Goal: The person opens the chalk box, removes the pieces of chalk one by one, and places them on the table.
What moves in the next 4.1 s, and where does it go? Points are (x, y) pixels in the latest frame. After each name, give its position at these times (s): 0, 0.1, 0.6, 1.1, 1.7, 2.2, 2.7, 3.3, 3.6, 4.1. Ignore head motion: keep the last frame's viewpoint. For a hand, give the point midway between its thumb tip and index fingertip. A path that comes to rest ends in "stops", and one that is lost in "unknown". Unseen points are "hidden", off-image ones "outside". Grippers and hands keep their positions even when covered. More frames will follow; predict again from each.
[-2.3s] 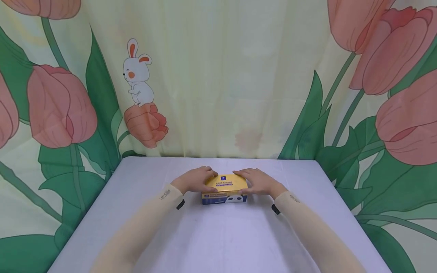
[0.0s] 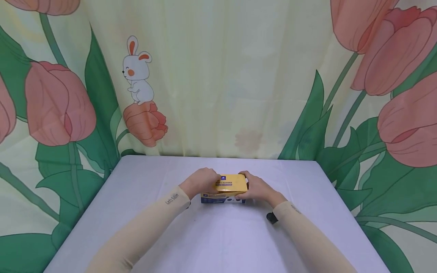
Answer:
left hand: (220, 189) (220, 190) (219, 188) (221, 172) (220, 160) (222, 175) (222, 177) (223, 177) (224, 180) (223, 175)
right hand: (239, 186) (239, 186) (240, 184) (240, 186) (242, 186) (241, 186) (242, 187) (242, 178) (243, 172) (243, 168)

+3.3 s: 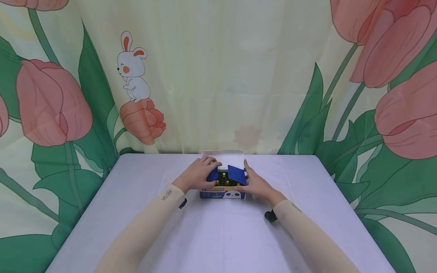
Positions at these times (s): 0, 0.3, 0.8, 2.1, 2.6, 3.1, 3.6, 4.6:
left hand: (222, 174) (223, 177) (222, 171) (201, 171) (203, 171) (203, 172) (202, 172) (202, 178)
right hand: (241, 174) (242, 169) (242, 164) (242, 182) (244, 185) (243, 182) stops

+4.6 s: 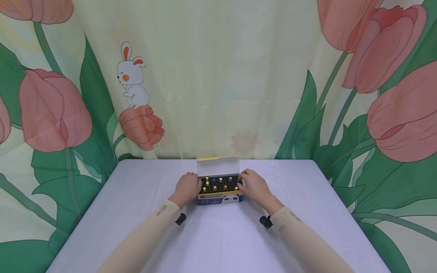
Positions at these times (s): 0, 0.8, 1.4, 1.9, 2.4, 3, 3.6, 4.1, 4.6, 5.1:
blue chalk stick: hidden hidden hidden hidden (240, 174) (242, 166) (258, 159) (277, 167) (285, 181) (290, 187)
right hand: (240, 185) (241, 183) (240, 181) (240, 177) (241, 173) (248, 160) (262, 150) (277, 155) (284, 172) (289, 180)

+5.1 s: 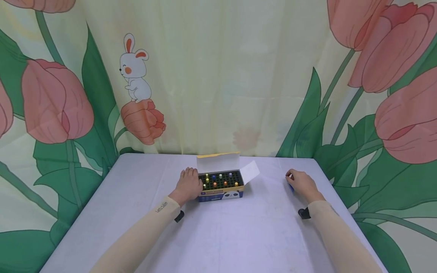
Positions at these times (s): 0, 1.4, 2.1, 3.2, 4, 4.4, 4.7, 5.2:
blue chalk stick: (292, 187) (300, 190) stops
right hand: (290, 179) (303, 179) (297, 156) (246, 158) (236, 187) stops

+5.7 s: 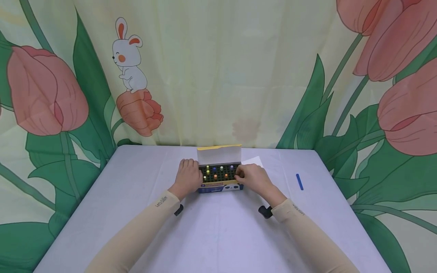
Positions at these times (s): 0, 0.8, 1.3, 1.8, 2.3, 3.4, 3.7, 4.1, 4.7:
yellow chalk stick: (237, 177) (238, 176) (238, 176) (239, 174) (239, 171) (259, 167) (262, 167) (267, 167) (275, 172)
right hand: (239, 178) (240, 177) (241, 177) (240, 173) (240, 165) (258, 155) (262, 155) (266, 155) (274, 164)

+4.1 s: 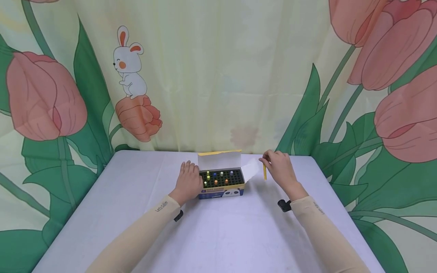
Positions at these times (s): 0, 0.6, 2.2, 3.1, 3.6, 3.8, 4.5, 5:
yellow chalk stick: (265, 172) (273, 177) (295, 195) stops
right hand: (264, 160) (272, 169) (290, 186) (295, 185) (293, 179) (290, 173) (256, 149) (234, 169)

